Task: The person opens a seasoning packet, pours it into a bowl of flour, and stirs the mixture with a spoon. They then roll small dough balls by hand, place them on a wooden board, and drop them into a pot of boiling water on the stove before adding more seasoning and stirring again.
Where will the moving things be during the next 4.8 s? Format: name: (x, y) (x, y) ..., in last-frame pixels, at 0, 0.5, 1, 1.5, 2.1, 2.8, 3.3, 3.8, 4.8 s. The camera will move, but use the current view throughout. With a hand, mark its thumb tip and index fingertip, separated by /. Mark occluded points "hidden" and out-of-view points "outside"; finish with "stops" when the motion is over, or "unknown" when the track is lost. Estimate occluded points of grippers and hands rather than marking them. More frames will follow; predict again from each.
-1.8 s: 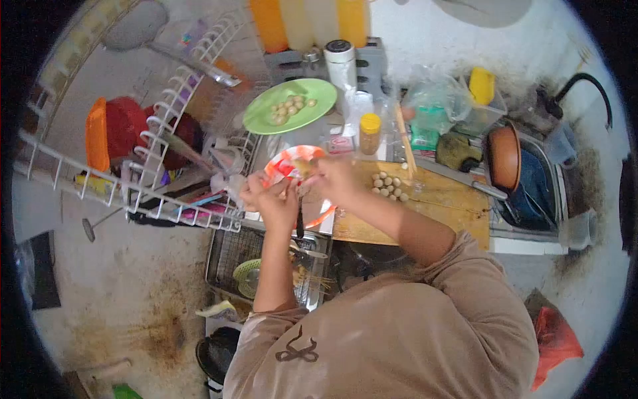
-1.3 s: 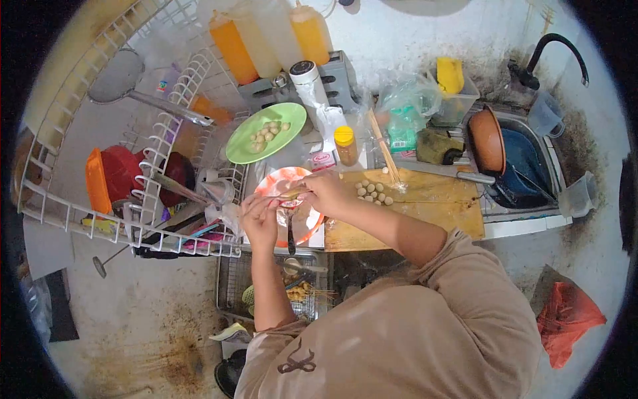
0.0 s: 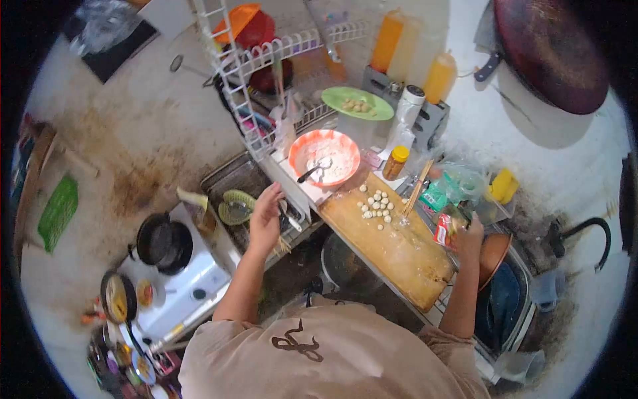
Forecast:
cream plastic ladle: (290, 217) (290, 217) (290, 217) (290, 217) (289, 215) (291, 210) (285, 211) (169, 236) (165, 244)
left hand: (277, 204)/(278, 188) (239, 304)/(276, 309) (159, 290)/(185, 273) (167, 261)/(179, 240) (300, 264)/(312, 254) (268, 261)/(271, 272) (269, 266)/(275, 272) (183, 308)/(190, 306) (156, 318)/(164, 316)
right hand: (465, 222)/(472, 211) (378, 226)/(371, 220) (180, 332)/(165, 317) (191, 306)/(188, 277) (299, 223)/(306, 226) (298, 224)/(302, 228) (297, 228)/(299, 231) (165, 244)/(172, 245) (152, 240)/(161, 244)

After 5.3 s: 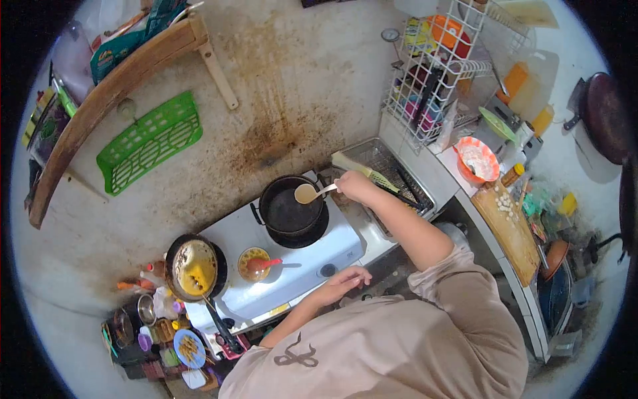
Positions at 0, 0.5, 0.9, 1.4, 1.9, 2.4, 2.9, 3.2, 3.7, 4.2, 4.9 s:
cream plastic ladle: (315, 193) (315, 198) (304, 201) (305, 203) (379, 169) (491, 149) (504, 162) (506, 166) (518, 171) (524, 185) (525, 170)
left hand: (360, 279)/(369, 279) (357, 289)/(365, 289) (338, 297)/(346, 297) (327, 291)/(334, 289) (362, 262)/(366, 260) (443, 232)/(445, 232) (476, 213)/(477, 214) (474, 191)/(469, 187) (472, 155)/(469, 164) (476, 153)/(474, 161) (468, 153)/(470, 160)
right hand: (334, 182)/(341, 190) (333, 188)/(340, 196) (322, 192)/(328, 201) (327, 191)/(333, 200) (406, 155)/(413, 165) (510, 146)/(513, 154) (513, 171)/(513, 175) (513, 187)/(514, 183) (521, 191)/(522, 195) (526, 203)/(523, 208) (530, 196)/(527, 200)

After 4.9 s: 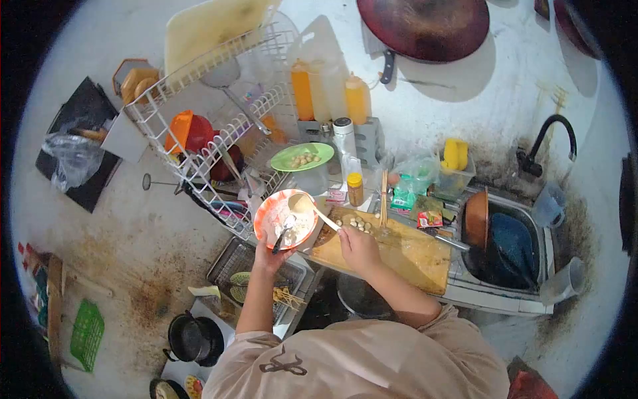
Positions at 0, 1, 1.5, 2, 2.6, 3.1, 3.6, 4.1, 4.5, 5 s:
orange-rimmed bowl of flour: (286, 219) (198, 323) (162, 351) (171, 390) (176, 397) (177, 386) (176, 376) (187, 357) (230, 301) (293, 228)
black-handled metal spoon: (281, 237) (199, 339) (167, 366) outside outside (186, 397) (183, 388) (194, 374) (231, 326) (291, 247)
cream plastic ladle: (313, 209) (251, 280) (197, 335) (180, 340) (185, 346) (173, 336) (156, 357) (183, 369) (222, 315) (304, 223)
left hand: (262, 230)/(278, 228) (178, 338)/(194, 330) (151, 368)/(161, 357) outside/(172, 398) outside outside/(179, 392) (169, 393)/(178, 381) (174, 375)/(186, 363) (204, 319)/(222, 309) (266, 243)/(284, 234)
right hand: (340, 232)/(345, 236) (274, 299)/(274, 305) (206, 338)/(212, 338) (182, 340)/(185, 339) (185, 339)/(193, 336) (171, 326)/(182, 324) (153, 343)/(166, 346) (184, 358)/(195, 355) (241, 307)/(252, 304) (338, 240)/(344, 232)

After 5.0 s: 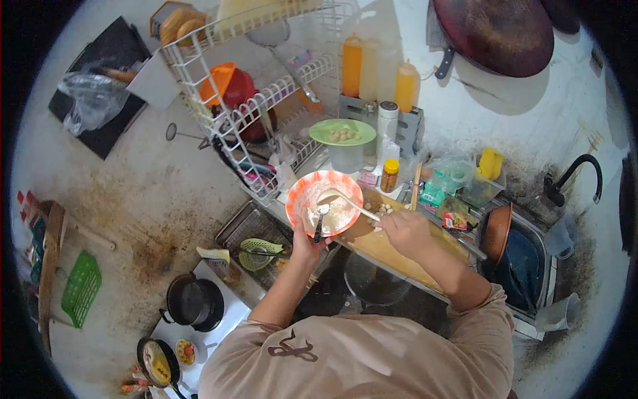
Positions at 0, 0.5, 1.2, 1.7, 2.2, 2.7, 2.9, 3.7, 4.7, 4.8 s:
orange-rimmed bowl of flour: (324, 203) (323, 192) (326, 188) stops
black-handled metal spoon: (320, 223) (324, 208) stops
cream plastic ladle: (347, 201) (368, 174) (374, 182) (377, 185) hidden hidden hidden hidden hidden hidden
red seasoning packet: hidden hidden hidden hidden hidden hidden hidden (171, 321) (337, 179) (335, 179)
left hand: (295, 215)/(314, 209) (303, 200)/(318, 196) (301, 215)/(299, 216) (233, 265)/(231, 260) (126, 334)/(126, 335) unknown
right hand: (379, 225)/(386, 218) (390, 189)/(390, 194) (391, 190)/(389, 197) (396, 193)/(399, 200) (195, 254)/(193, 249) (110, 334)/(110, 332) (113, 327)/(113, 325) (165, 309)/(164, 313) (348, 173)/(345, 177) (344, 174)/(342, 176)

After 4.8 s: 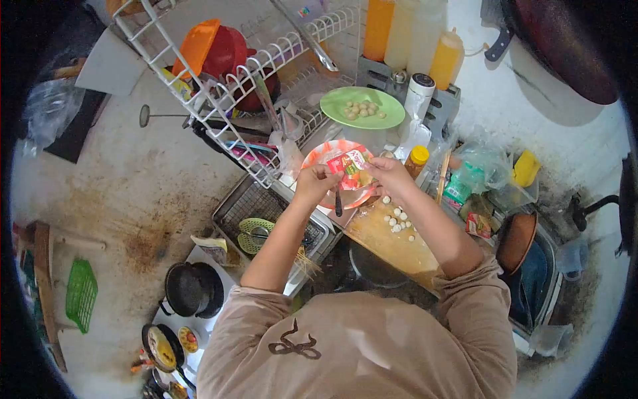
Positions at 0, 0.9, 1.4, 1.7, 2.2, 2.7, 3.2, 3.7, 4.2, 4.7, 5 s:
orange-rimmed bowl of flour: (339, 174) (339, 174) (339, 174) (339, 174) (339, 174) (339, 174) (339, 174) (338, 174) (341, 180) (332, 187) (330, 197)
black-handled metal spoon: (338, 199) (338, 199) (338, 199) (338, 199) (338, 199) (338, 199) (338, 199) (348, 167) (364, 178) (353, 221) (332, 219)
red seasoning packet: (352, 170) (355, 167) (356, 163) (357, 161) (428, 174) (438, 158) stops
left hand: (343, 175)/(339, 178) (343, 175)/(337, 175) (344, 171)/(340, 168) (345, 160)/(343, 143) (387, 164)/(383, 151) (305, 187)/(305, 176) (292, 200)/(289, 191) (323, 192)/(325, 182) (318, 192)/(313, 174) (305, 201)/(313, 184) (300, 215)/(302, 189)
right hand: (364, 167)/(360, 167) (366, 173)/(374, 154) (366, 172)/(374, 155) (368, 169)/(382, 152) (439, 186)/(443, 181) (438, 165)/(445, 166) (377, 202)/(381, 180) (336, 168)/(336, 162) (363, 184)/(363, 176) (356, 231)/(346, 225) (336, 231)/(328, 229)

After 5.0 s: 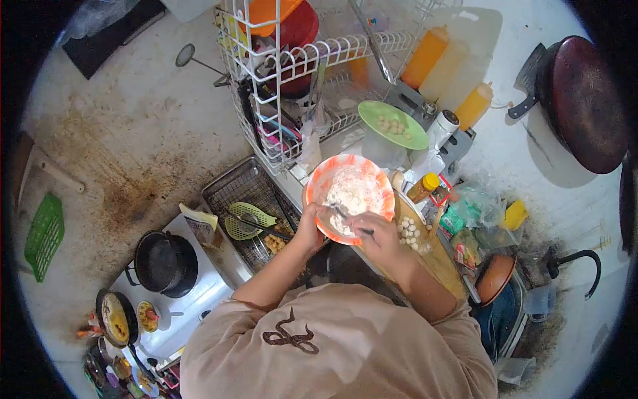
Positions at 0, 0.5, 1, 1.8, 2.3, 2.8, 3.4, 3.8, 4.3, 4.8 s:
orange-rimmed bowl of flour: (349, 199) (346, 203) (362, 216) (359, 222) (358, 222) (353, 209) (357, 198) (363, 193) (344, 176) (354, 172)
black-handled metal spoon: (350, 219) (361, 239) (364, 231) (374, 229) (363, 237) (356, 217) (354, 218) (384, 191) (368, 183) (377, 176)
left hand: (320, 208)/(323, 183) (320, 215)/(314, 186) (329, 222)/(331, 195) (325, 225)/(338, 209) (324, 222)/(337, 206) (319, 210)/(330, 198) (324, 194)/(338, 188) (330, 188)/(342, 183) (320, 183)/(326, 179) (324, 190)/(309, 182)
right hand: (360, 230)/(355, 226) (368, 246)/(368, 242) (368, 243)/(366, 237) (385, 245)/(379, 241) (373, 248)/(367, 241) (369, 235)/(357, 229) (366, 233)/(356, 226) (383, 198)/(380, 192) (400, 247)/(407, 235) (402, 244)/(408, 237)

